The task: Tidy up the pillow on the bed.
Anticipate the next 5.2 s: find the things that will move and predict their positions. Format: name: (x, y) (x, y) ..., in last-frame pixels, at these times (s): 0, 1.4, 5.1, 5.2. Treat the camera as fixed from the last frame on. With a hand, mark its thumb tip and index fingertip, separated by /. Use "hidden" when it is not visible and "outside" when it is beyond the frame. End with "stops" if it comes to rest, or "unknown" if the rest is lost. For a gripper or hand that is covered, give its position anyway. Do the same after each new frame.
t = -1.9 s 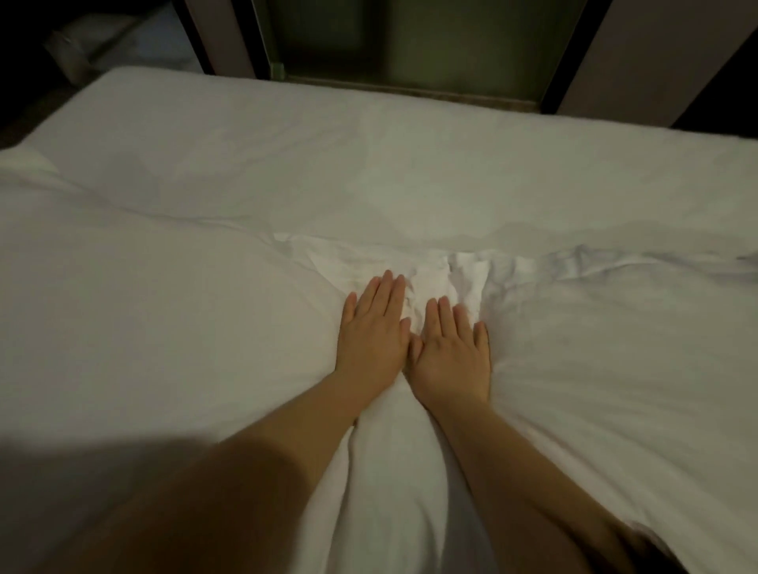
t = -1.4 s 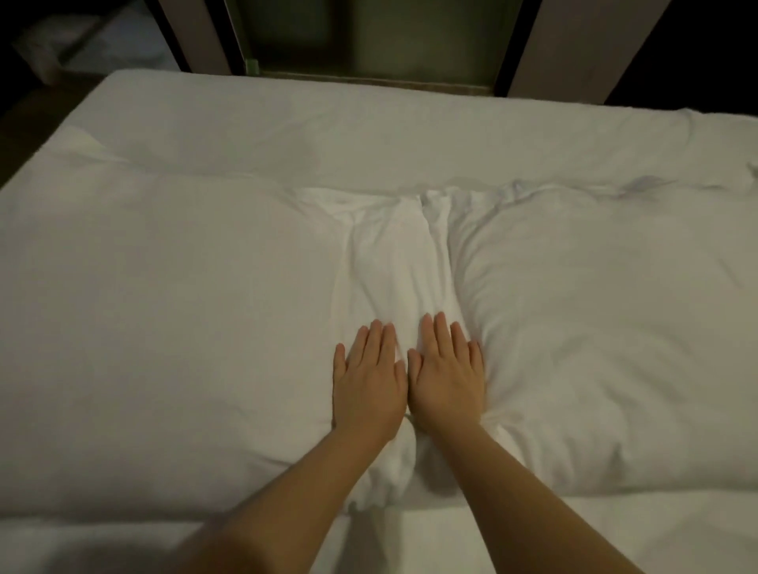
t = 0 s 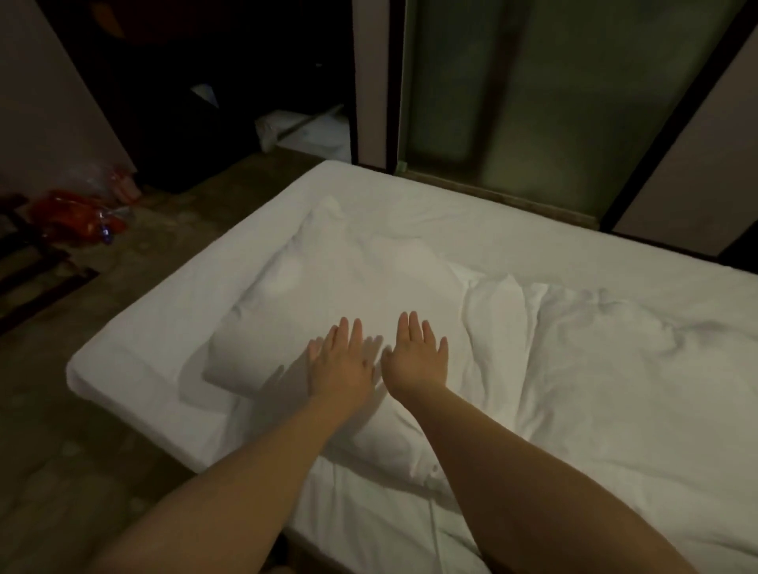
folded white quilt: (486, 367) (395, 306) outside outside
left hand: (375, 349)/(358, 313) (296, 259)/(303, 268) outside outside
right hand: (390, 341)/(407, 307) (287, 251)/(318, 233) outside outside

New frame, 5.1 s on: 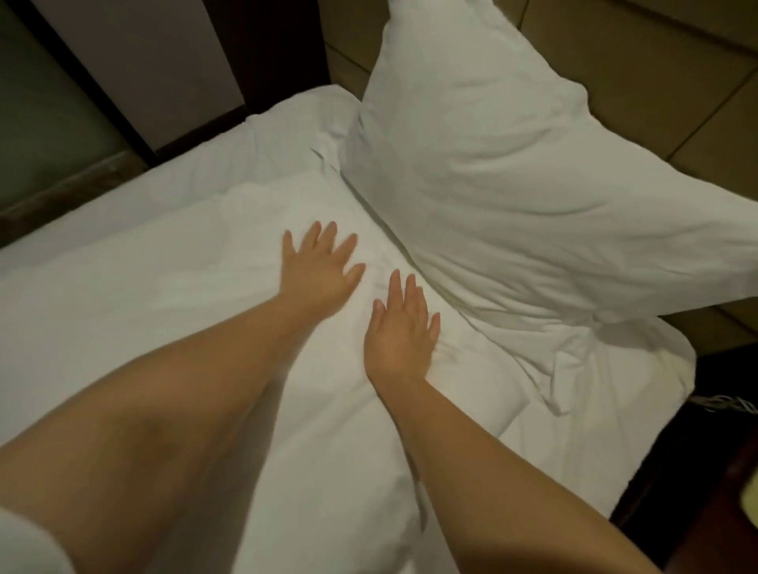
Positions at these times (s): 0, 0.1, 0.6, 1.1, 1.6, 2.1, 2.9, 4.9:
folded white quilt: (290, 391) (286, 380) (305, 356) (249, 406) (210, 420) (243, 383) (196, 351) (196, 351)
left hand: (359, 261)/(353, 230) (353, 258)/(348, 227) (371, 273)/(368, 252) (329, 283)/(320, 249) (94, 347)/(55, 311) (163, 338)/(132, 311) (440, 225)/(407, 164) unknown
right hand: (381, 299)/(398, 268) (375, 302)/(396, 275) (382, 308)/(401, 291) (363, 322)/(386, 293) (182, 415)/(208, 359) (222, 391)/(237, 346) (478, 210)/(496, 141) unknown

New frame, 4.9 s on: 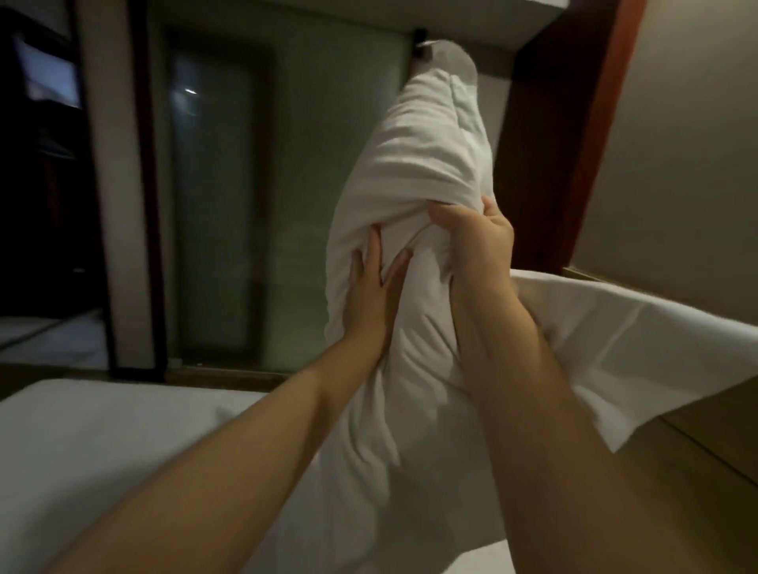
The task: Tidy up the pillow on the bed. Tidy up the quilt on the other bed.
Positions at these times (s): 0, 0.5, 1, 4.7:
folded white quilt: (302, 527) (302, 527) (302, 527) (519, 556)
white pillow: (432, 308) (149, 465) (109, 527) (109, 527)
left hand: (406, 244)/(381, 227) (122, 383)/(116, 388) (324, 474)/(315, 442) (665, 527)/(675, 510)
right hand: (426, 210)/(436, 189) (126, 402)/(161, 395) (333, 491)/(366, 470) (661, 523)/(660, 533)

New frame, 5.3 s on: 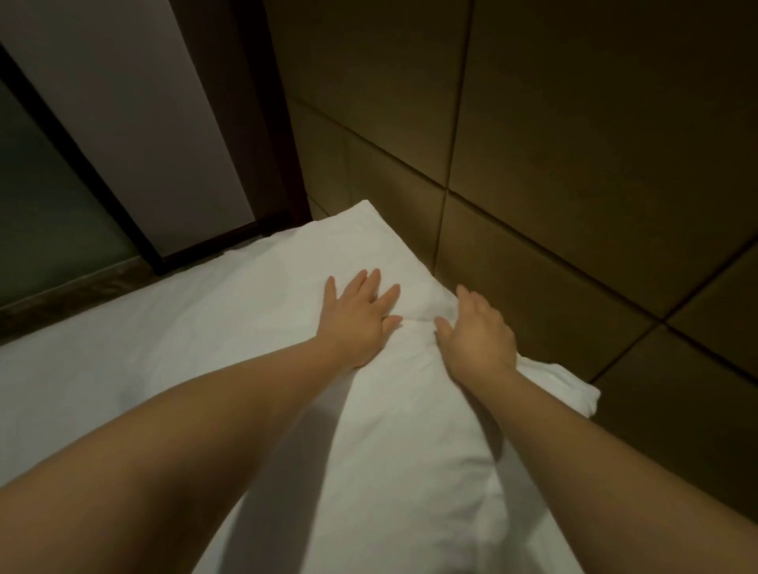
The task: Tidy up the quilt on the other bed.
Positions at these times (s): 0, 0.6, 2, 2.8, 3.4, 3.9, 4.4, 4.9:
folded white quilt: (355, 391) (367, 394) (403, 316) stops
left hand: (402, 310)/(399, 278) (363, 331)/(361, 304) outside unknown
right hand: (437, 310)/(462, 281) (408, 360)/(432, 337) unknown

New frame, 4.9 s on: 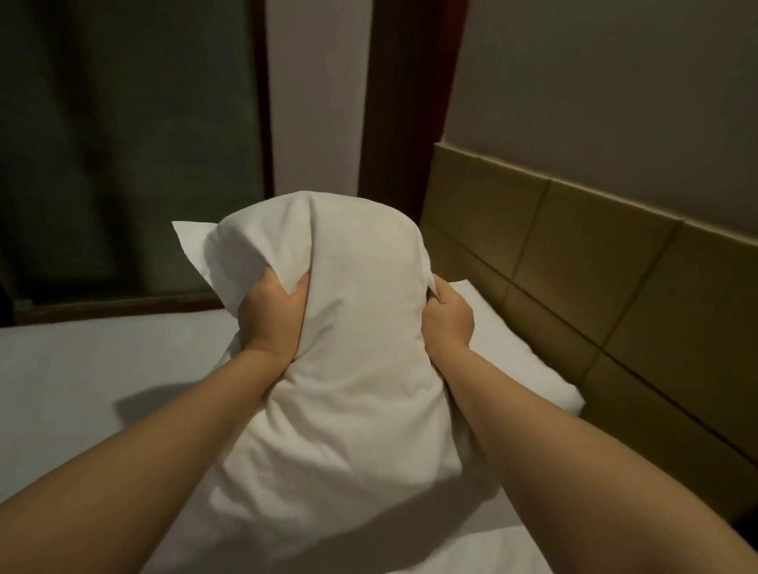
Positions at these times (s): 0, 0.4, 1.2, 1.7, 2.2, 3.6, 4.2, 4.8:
white pillow: (343, 367) (467, 317) (469, 347) (464, 347) (473, 350) (432, 442) (432, 442) hidden
left hand: (307, 266)/(291, 280) (448, 234)/(426, 247) (468, 306)/(453, 287) (452, 315)/(438, 294) (455, 347)/(429, 325) outside unknown
right hand: (432, 286)/(413, 277) (546, 249)/(532, 239) (479, 287)/(490, 270) (468, 316)/(476, 297) (474, 341)/(486, 321) outside unknown

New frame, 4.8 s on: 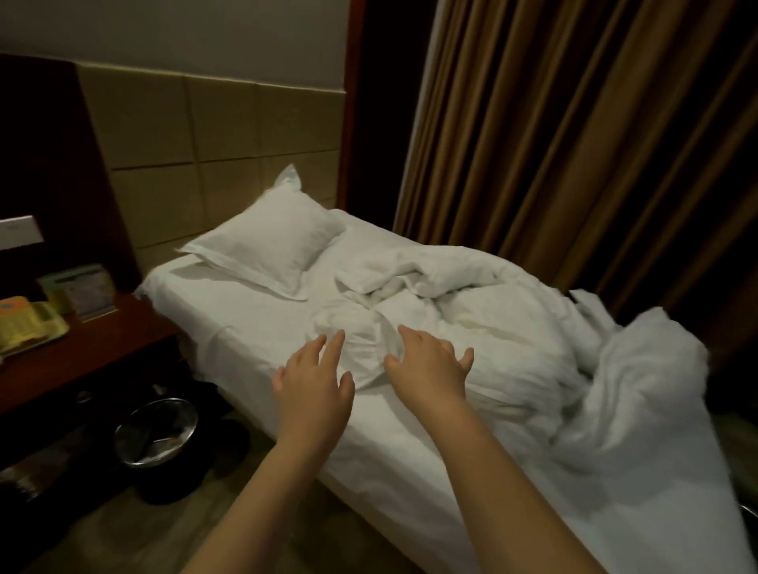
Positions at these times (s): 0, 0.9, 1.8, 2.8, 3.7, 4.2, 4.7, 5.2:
crumpled white quilt: (509, 343) (509, 343) (525, 340) (541, 351) (553, 353) (600, 365) (624, 373) (620, 379)
left hand: (348, 363)/(337, 320) (588, 334)/(583, 301) (632, 406)/(606, 371) (705, 531)/(699, 536) (603, 461)/(594, 465) (710, 463)/(698, 457) (686, 483)/(675, 480) (599, 468)/(583, 441)
right hand: (391, 347)/(400, 318) (589, 335)/(602, 323) (625, 407)/(631, 413) (688, 530)/(672, 541) (715, 514)/(698, 517) (707, 452)/(695, 463) outside (691, 450)/(687, 430)

